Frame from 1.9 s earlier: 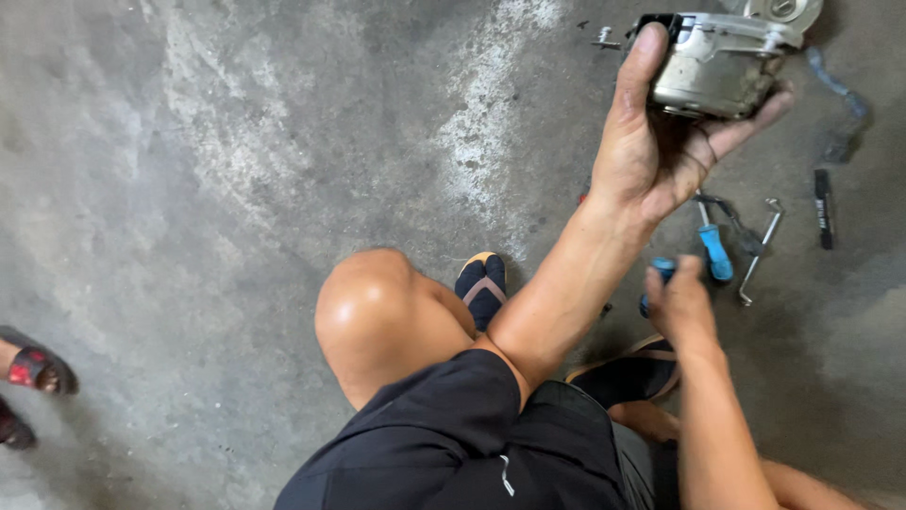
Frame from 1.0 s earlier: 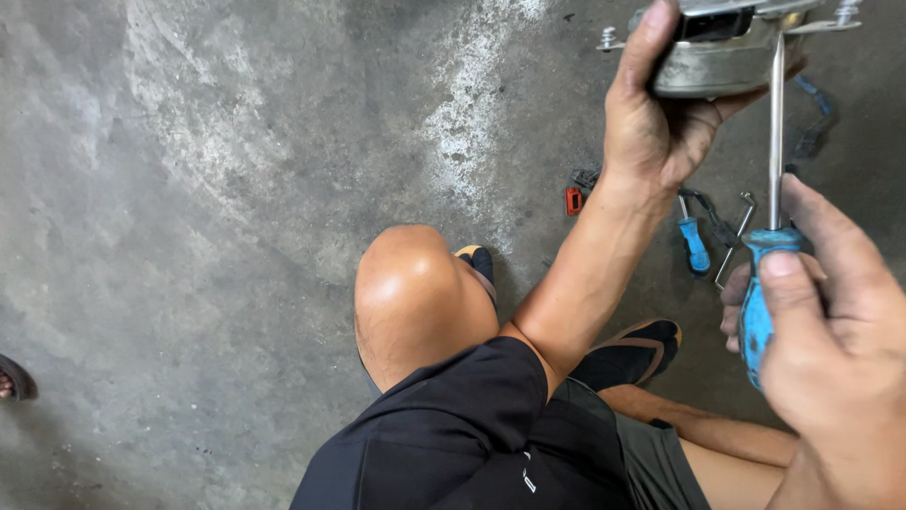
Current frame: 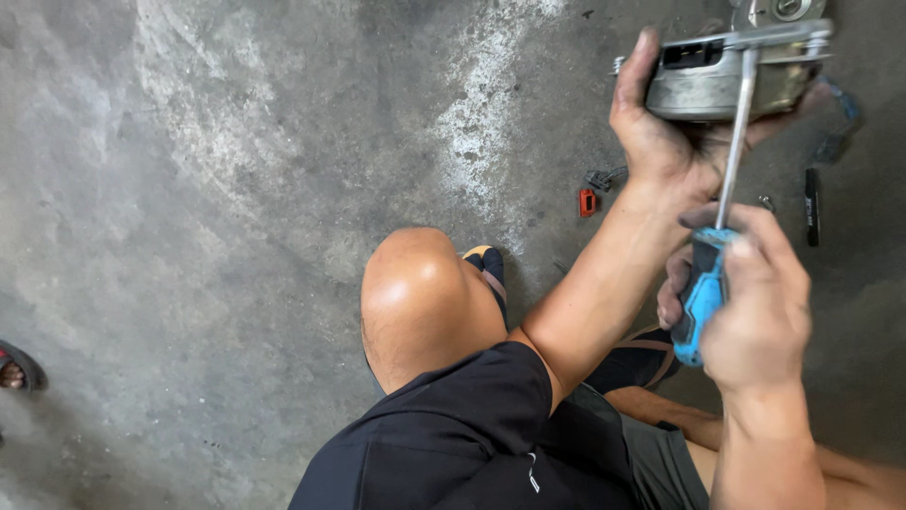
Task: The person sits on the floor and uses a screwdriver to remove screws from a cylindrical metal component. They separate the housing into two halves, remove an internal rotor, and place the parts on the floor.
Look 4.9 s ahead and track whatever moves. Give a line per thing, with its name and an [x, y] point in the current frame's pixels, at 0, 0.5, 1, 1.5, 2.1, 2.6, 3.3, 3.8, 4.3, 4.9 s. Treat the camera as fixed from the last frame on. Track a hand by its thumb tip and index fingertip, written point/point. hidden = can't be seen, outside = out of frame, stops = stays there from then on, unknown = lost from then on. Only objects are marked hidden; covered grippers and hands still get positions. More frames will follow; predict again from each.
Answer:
cylindrical metal motor housing: [722, 85] [697, 106] [722, 103] [688, 157] [794, 232] [768, 226] [710, 211] [710, 183] [562, 127] [558, 127]
round metal motor cover: [750, 37] [700, 65] [740, 62] [760, 129] [852, 252] outside outside outside [646, 131] [627, 121]
black brush plate with brass tracks: hidden hidden hidden hidden hidden [824, 240] [739, 218] [731, 188] [577, 97] [574, 102]
blue and black flathead screwdriver: [712, 248] [685, 186] [730, 241] [898, 219] [895, 255] outside outside outside [656, 161] [658, 148]
left hand: [651, 49]/[738, 28] [636, 78]/[711, 64] [653, 76]/[785, 77] [699, 93]/[759, 102] [785, 293]/[854, 197] [729, 265]/[866, 168] [640, 210]/[707, 192] [649, 186]/[698, 162] [539, 112]/[572, 85] [538, 110]/[565, 86]
right hand: [741, 232]/[692, 219] [668, 190]/[682, 180] [722, 237]/[705, 231] [757, 242]/[901, 134] [777, 324]/[877, 200] [895, 363]/outside outside outside/[905, 179] [602, 146]/[691, 110] [631, 139]/[650, 132]

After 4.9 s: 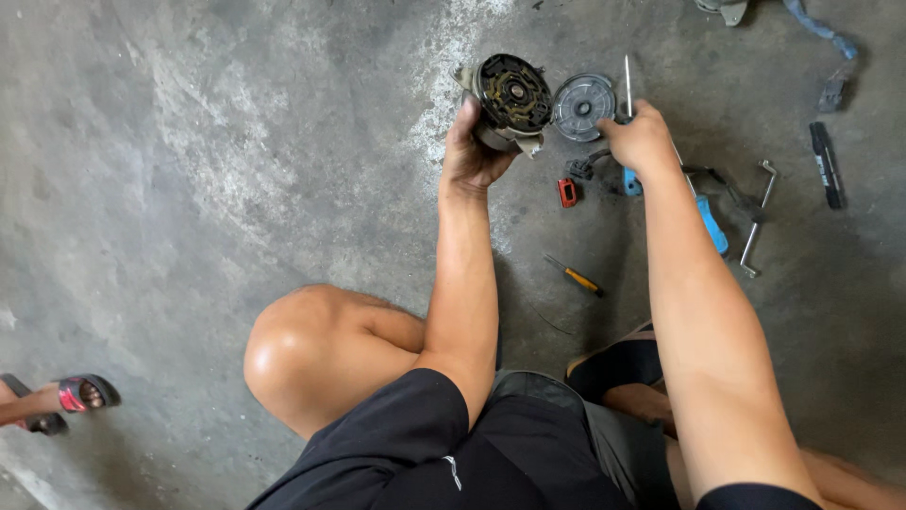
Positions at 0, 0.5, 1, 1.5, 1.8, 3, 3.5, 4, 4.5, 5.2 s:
cylindrical metal motor housing: [503, 119] [512, 99] [500, 94] [527, 87] [543, 80] [571, 129] [579, 130] [567, 119] [556, 108] [541, 118]
black brush plate with brass tracks: [514, 92] [520, 82] [527, 71] [534, 60] [542, 58] hidden hidden hidden [565, 78] [559, 99]
blue and black flathead screwdriver: [628, 125] [634, 165] [606, 171] [576, 183] [579, 188] [567, 177] [565, 179] [567, 189] [615, 203] [621, 216]
left hand: [472, 105]/[507, 78] [534, 134]/[482, 83] [534, 101]/[487, 70] [484, 59]/[530, 45] [509, 55]/[534, 54] [549, 107]/[536, 156] [563, 105]/[538, 151] [551, 102]/[534, 120] [518, 87]/[571, 69] [507, 86]/[565, 82]
right hand: [597, 120]/[619, 110] [613, 161]/[632, 154] [591, 180]/[614, 143] [564, 192]/[578, 134] [563, 196]/[574, 140] [559, 181]/[562, 156] [558, 184]/[566, 152] [556, 192]/[568, 152] [596, 213]/[598, 168] [615, 230]/[609, 193]

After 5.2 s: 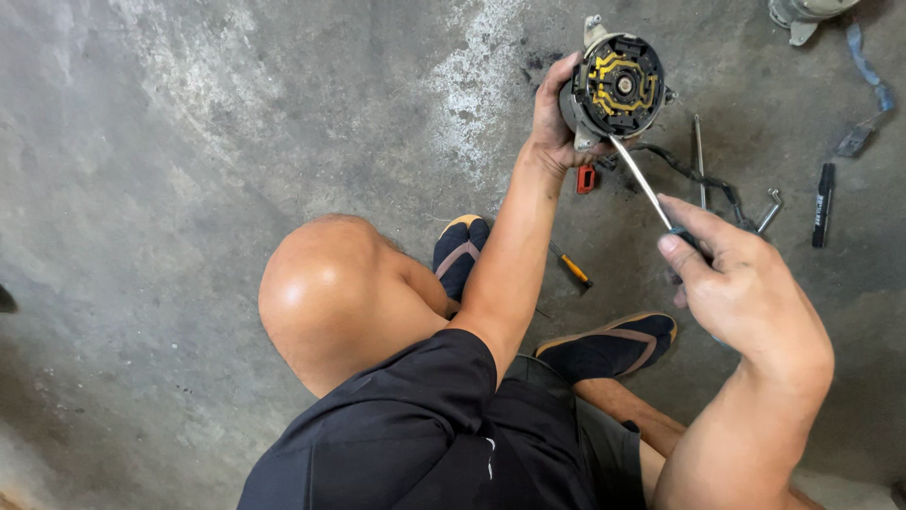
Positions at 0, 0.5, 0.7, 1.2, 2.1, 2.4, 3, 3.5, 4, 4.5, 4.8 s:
cylindrical metal motor housing: [597, 99] [598, 97] [599, 92] [602, 88] [598, 61] [601, 59] [605, 59] [610, 56] [599, 59] [605, 113] [598, 115]
black brush plate with brass tracks: [623, 84] [625, 79] [623, 69] [618, 56] [638, 51] [641, 48] [648, 47] [653, 42] [639, 44] [611, 111] [601, 112]
blue and black flathead screwdriver: [672, 231] [665, 227] [653, 222] [628, 180] [665, 209] [661, 207] [685, 205] [695, 207] [675, 241] [624, 235] [618, 263]
left hand: [572, 53]/[634, 67] [575, 55]/[631, 63] [571, 50]/[631, 50] [563, 51]/[634, 51] [638, 123]/[590, 5] [643, 118]/[589, 4] [652, 111]/[590, 1] [655, 107]/outside [636, 111]/outside [559, 156]/[588, 97] [543, 144]/[590, 86]
right hand: [665, 245]/[664, 203] [654, 239]/[657, 196] [635, 223]/[651, 179] [607, 211]/[639, 165] [657, 215]/[654, 179] [653, 212]/[647, 179] [671, 213]/[665, 178] [679, 215]/[677, 179] [653, 261]/[664, 234] [605, 247]/[631, 238] [622, 223]/[660, 216]

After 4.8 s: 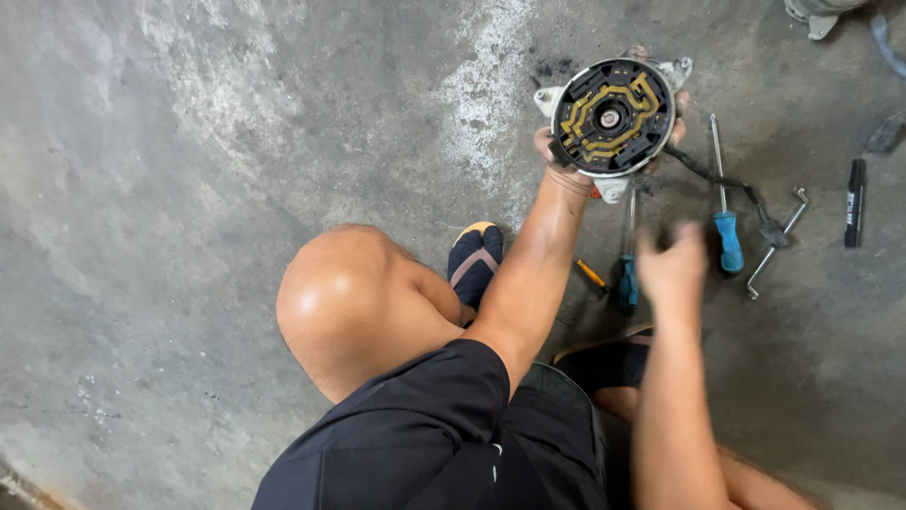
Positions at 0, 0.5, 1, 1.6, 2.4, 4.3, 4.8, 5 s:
cylindrical metal motor housing: [609, 120] [617, 133] [614, 133] [612, 130] [618, 138] [612, 125] [603, 121] [602, 118]
black brush plate with brass tracks: [612, 118] [634, 154] [637, 157] [652, 149] [854, 138] hidden hidden hidden
left hand: [554, 151]/[599, 92] [564, 166]/[623, 118] [571, 172]/[635, 127] [571, 169]/[638, 121] [560, 142]/[621, 89] [557, 141]/[622, 81] [549, 136]/[606, 74] [549, 135]/[605, 73]
right hand: [638, 228]/[678, 220] [596, 214]/[698, 101] [607, 214]/[689, 116] [615, 203]/[716, 106] [775, 215]/outside unknown

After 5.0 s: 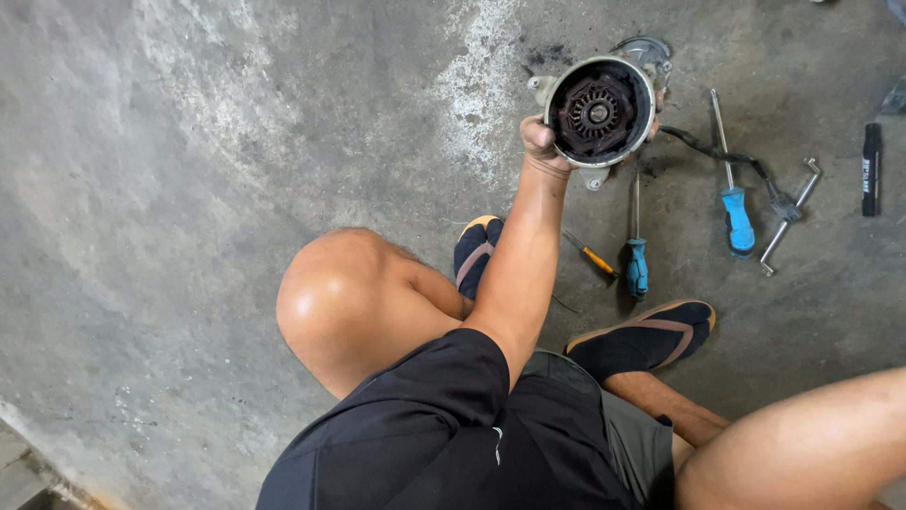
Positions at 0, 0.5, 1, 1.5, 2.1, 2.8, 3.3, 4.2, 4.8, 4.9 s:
cylindrical metal motor housing: [599, 112] [609, 120] [611, 113] [613, 115] [615, 129] [611, 117] [617, 131] [518, 124] stops
black brush plate with brass tracks: hidden [792, 138] [644, 144] [632, 144] [743, 136] [640, 139] [628, 139] [517, 119] stops
left hand: [547, 132]/[599, 67] [557, 138]/[620, 83] [568, 113]/[632, 88] [580, 94]/[646, 89] [572, 79]/[622, 78] [595, 79]/[637, 83] [590, 81]/[643, 94] [473, 100]/[509, 88] stops

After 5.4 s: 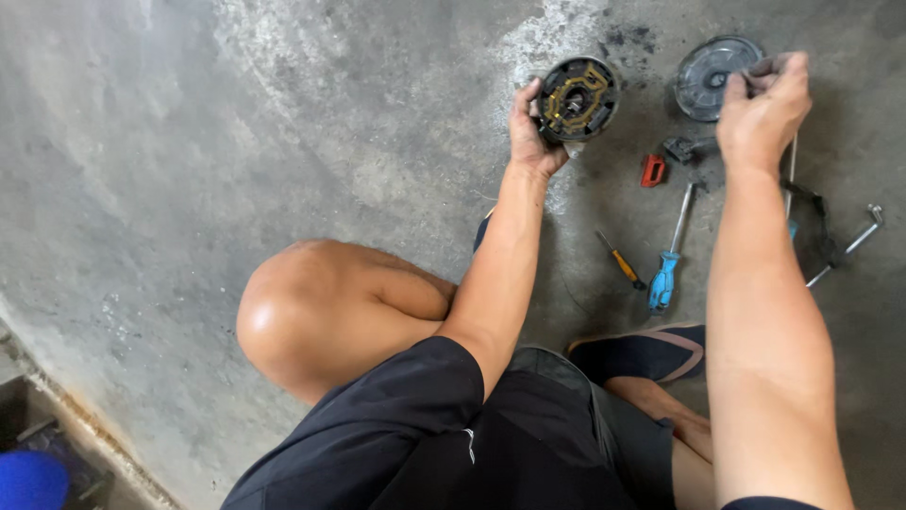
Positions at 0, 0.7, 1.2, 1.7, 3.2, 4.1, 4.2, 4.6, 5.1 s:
cylindrical metal motor housing: [573, 105] [586, 109] [596, 118] [597, 119] [592, 108] [642, 124] stops
round metal motor cover: [715, 78] [714, 74] [649, 95] [608, 105] [600, 96] [648, 113] stops
black brush plate with brass tracks: [575, 99] [589, 101] [588, 111] hidden hidden hidden hidden hidden hidden
small red plastic connector: [653, 170] [653, 170] [653, 170] [653, 170] hidden [626, 119] [629, 103] stops
black cable with plugs: [800, 191] [800, 191] [800, 191] [763, 136] [711, 151] [681, 203] [687, 203] [746, 177] [836, 131]
left hand: [534, 74]/[575, 68] [550, 73]/[586, 73] [575, 78]/[612, 76] [564, 75]/[602, 74] [556, 68]/[593, 62] [611, 75]/[655, 81] [610, 77]/[650, 80] stops
right hand: [734, 75]/[761, 66] [670, 103]/[774, 34] [618, 141]/[700, 43] [730, 146]/[756, 119] [721, 177]/[748, 149] [642, 129]/[662, 101] [653, 121]/[671, 98] [780, 93]/[765, 80] outside

